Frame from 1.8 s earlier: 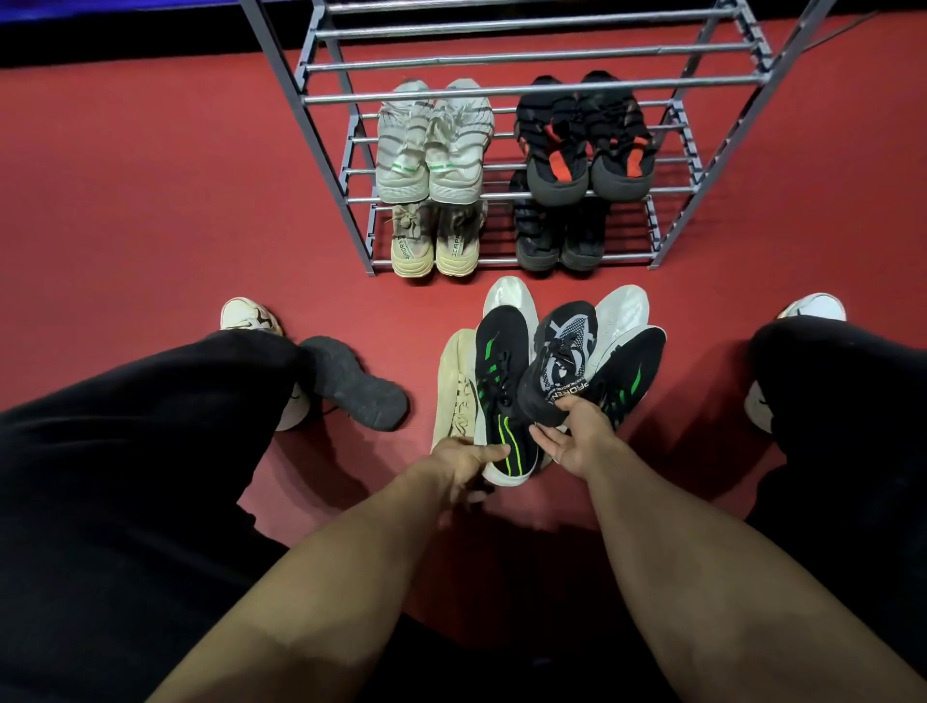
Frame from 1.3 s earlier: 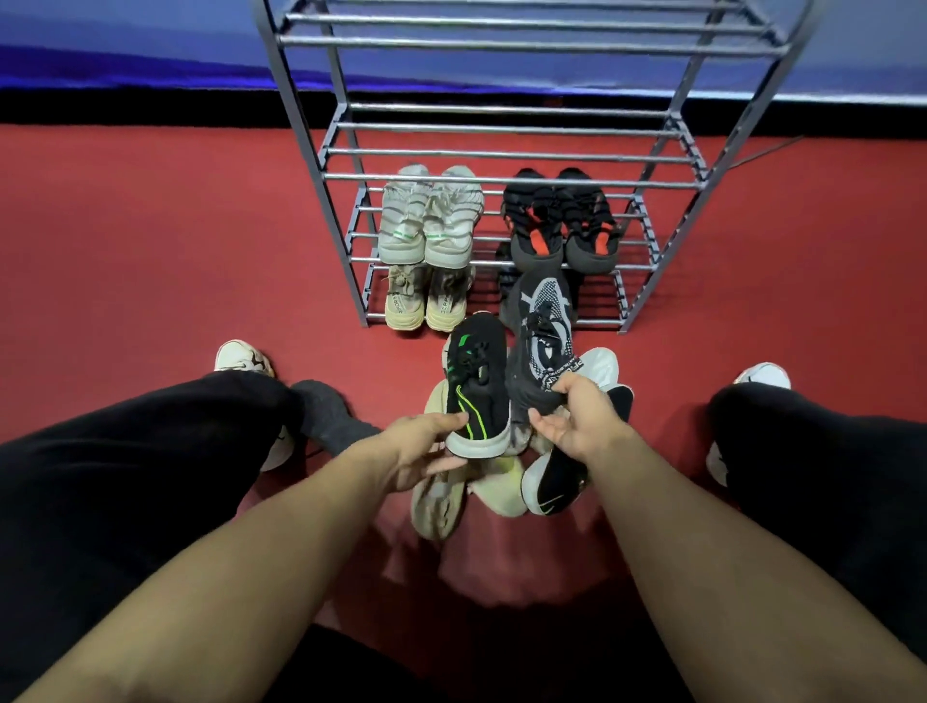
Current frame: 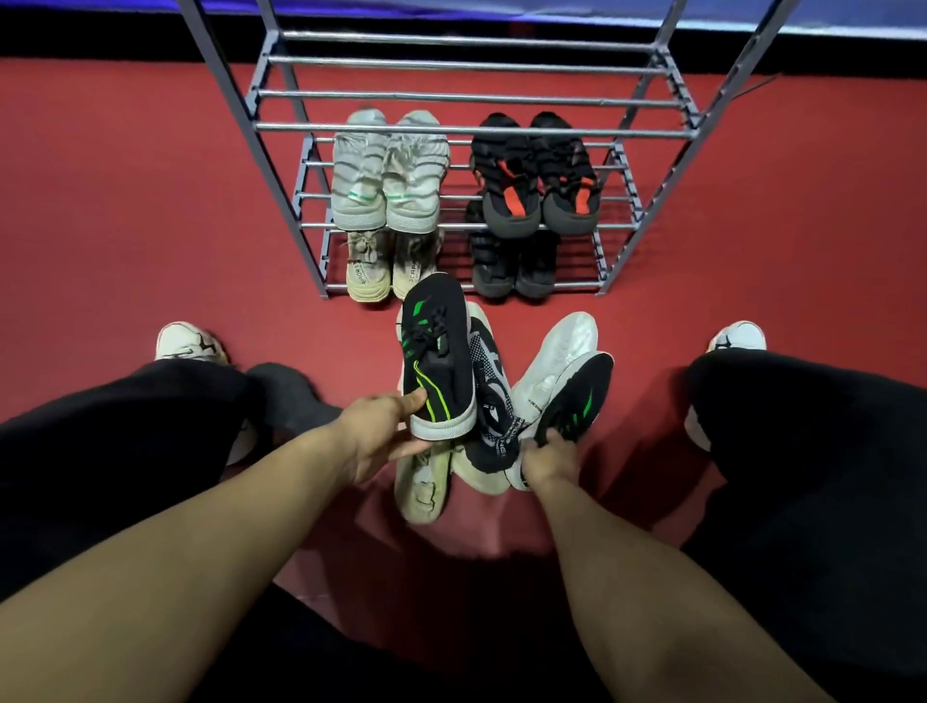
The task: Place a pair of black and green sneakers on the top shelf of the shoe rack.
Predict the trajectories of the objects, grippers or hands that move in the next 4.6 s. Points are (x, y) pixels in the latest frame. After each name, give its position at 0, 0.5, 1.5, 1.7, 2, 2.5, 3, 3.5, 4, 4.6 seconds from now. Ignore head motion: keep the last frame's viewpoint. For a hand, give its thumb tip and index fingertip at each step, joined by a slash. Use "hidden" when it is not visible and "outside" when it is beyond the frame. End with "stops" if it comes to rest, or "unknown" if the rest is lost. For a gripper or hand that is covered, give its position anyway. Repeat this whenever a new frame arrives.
black and green sneaker: (437, 355) (396, 334) (407, 354) (406, 349) (404, 335) (377, 259) (323, 106) (310, 63) (309, 60) (316, 84)
black and green sneaker: (571, 409) (470, 385) (482, 435) (474, 431) (478, 400) (502, 274) (401, 128) (405, 22) (379, 50) (394, 83)
black and white patterned sneaker: (491, 394) (491, 394) (491, 394) (491, 394) (491, 394) (491, 394) (491, 394) (491, 394) (491, 394) (435, 379)
left hand: (427, 396)/(429, 399) (393, 376)/(399, 381) (400, 389)/(403, 397) (398, 388)/(401, 394) (400, 371)/(404, 378) (359, 296)/(361, 309) (311, 147)/(307, 159) (288, 92)/(291, 107) (264, 92)/(290, 131) (323, 422)/(309, 429)
right hand: (530, 441)/(540, 442) (449, 447)/(458, 441) (474, 487)/(474, 479) (466, 485)/(469, 477) (483, 428)/(483, 426) (530, 308)/(530, 307) (452, 238)/(445, 235) (439, 81)/(440, 79) (432, 100)/(432, 108) (403, 409)/(401, 392)

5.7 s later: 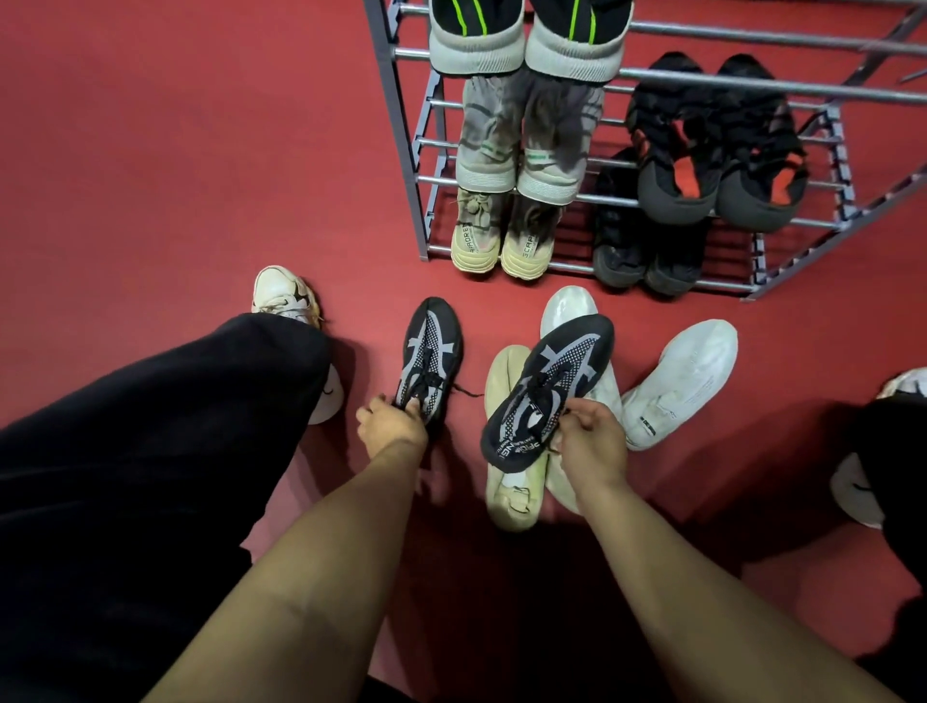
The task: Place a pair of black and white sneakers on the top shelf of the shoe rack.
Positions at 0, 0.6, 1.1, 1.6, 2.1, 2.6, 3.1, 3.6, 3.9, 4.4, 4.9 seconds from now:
black and white patterned sneaker: (547, 391) (548, 391) (551, 391) (551, 391) (541, 401) (552, 395) (539, 355) (653, 282) (807, 130) outside outside
black and white patterned sneaker: (429, 362) (445, 373) (447, 367) (479, 322) (617, 380) (623, 403) (629, 338) (803, 287) outside outside outside
left hand: (411, 401)/(380, 406) (465, 409)/(460, 422) (442, 414)/(439, 412) (442, 369)/(447, 368) (515, 401)/(500, 403) (525, 438)/(516, 450) (518, 387)/(522, 395) (624, 352)/(628, 360) (779, 206)/(801, 212) (794, 32)/(799, 34) (795, 18)/(733, 22)
right hand: (566, 417)/(563, 403) (539, 427)/(550, 424) (569, 439)/(573, 430) (524, 399)/(534, 391) (610, 443)/(608, 425) (611, 455)/(611, 436) (631, 411)/(627, 393) (801, 406)/(791, 379) outside outside (905, 33)/(885, 38)

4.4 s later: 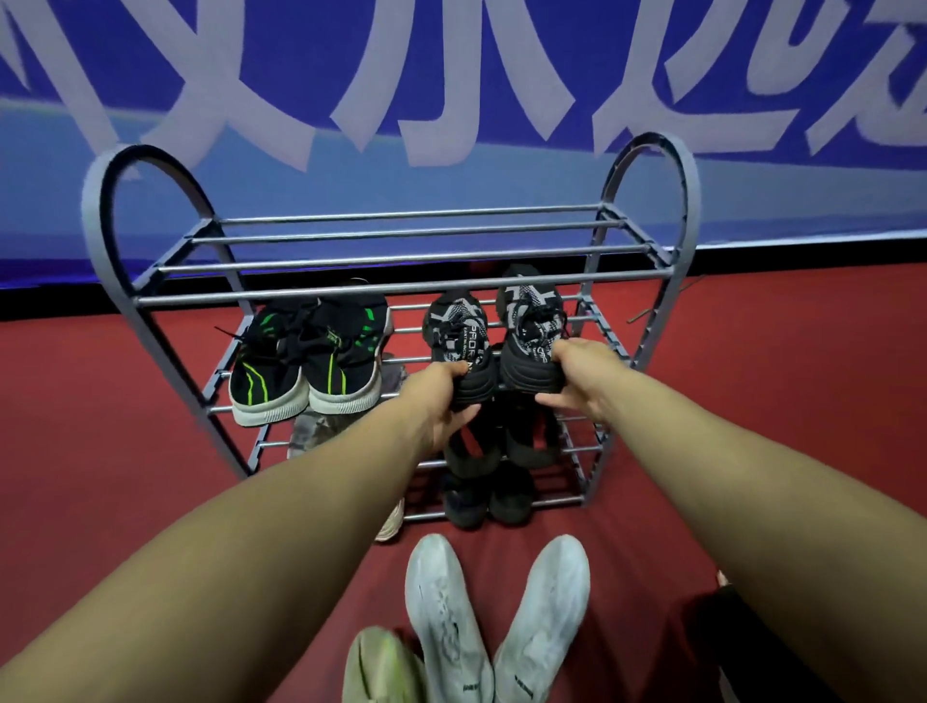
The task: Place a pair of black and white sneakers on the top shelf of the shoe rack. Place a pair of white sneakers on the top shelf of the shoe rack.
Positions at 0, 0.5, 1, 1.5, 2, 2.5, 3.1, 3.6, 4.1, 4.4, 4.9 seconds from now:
black and white patterned sneaker: (532, 329) (526, 337) (526, 347) stops
white sneaker: (448, 623) (448, 623) (448, 623) (448, 623) (448, 623) (453, 619) (405, 594) (352, 575) (399, 288) (450, 219) (469, 228)
white sneaker: (542, 620) (542, 620) (542, 620) (542, 620) (542, 620) (544, 617) (514, 631) (522, 575) (562, 233) (546, 195) (547, 221)
left hand: (470, 370)/(472, 372) (474, 358)/(449, 356) (470, 445)/(452, 433) (410, 685)/(413, 679) (453, 685)/(431, 683) (443, 666)/(435, 665) (381, 667)/(364, 625) outside/(281, 634) (352, 313)/(348, 294) (417, 220)/(417, 211) (437, 235)/(457, 218)
right hand: (546, 354)/(543, 350) (544, 353)/(540, 353) (515, 460)/(547, 437) outside/(517, 694) (522, 680)/(532, 692) (539, 675)/(539, 678) (514, 675)/(514, 659) (589, 653)/(591, 638) (622, 247)/(599, 255) (595, 201)/(573, 208) (588, 222)/(576, 238)

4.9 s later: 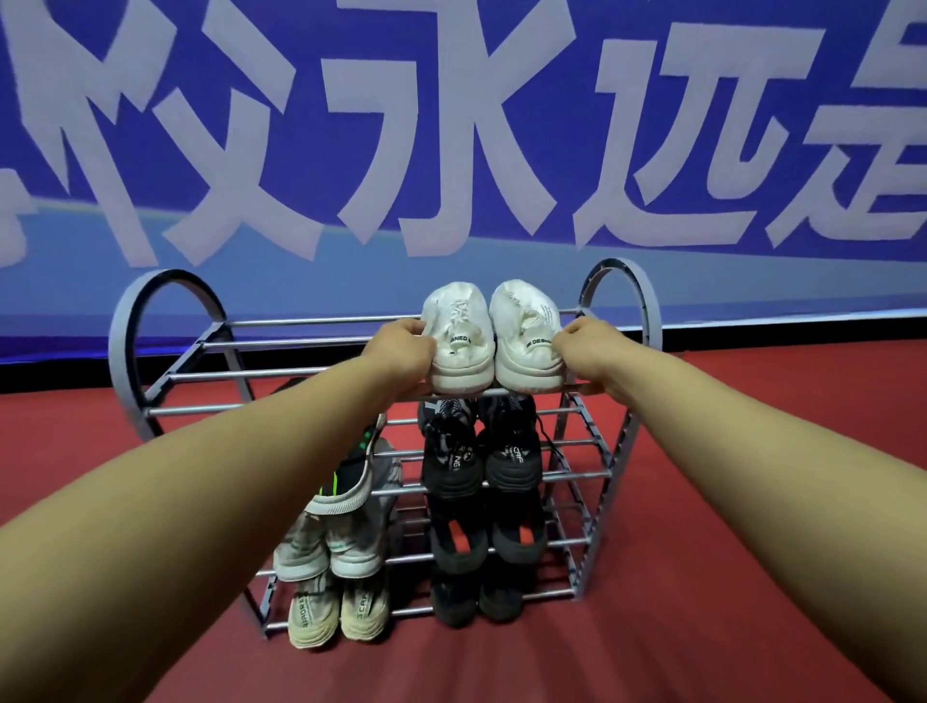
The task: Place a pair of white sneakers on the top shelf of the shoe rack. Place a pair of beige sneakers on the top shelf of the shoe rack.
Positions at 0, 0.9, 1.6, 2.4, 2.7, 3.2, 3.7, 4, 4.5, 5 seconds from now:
beige sneaker: outside outside outside outside outside outside (391, 651) (380, 452) (314, 339) (324, 352)
beige sneaker: outside outside outside outside outside outside outside outside (207, 355) (244, 353)
left hand: (428, 349)/(446, 333) (387, 556)/(393, 544) outside outside outside outside/(238, 665) outside outside (193, 374)/(199, 366) (242, 362)/(238, 370)
right hand: (563, 339)/(553, 352) (433, 578)/(419, 571) outside outside outside outside (445, 693)/(430, 676) (425, 486)/(407, 472) (349, 336)/(341, 338) (364, 369)/(353, 367)

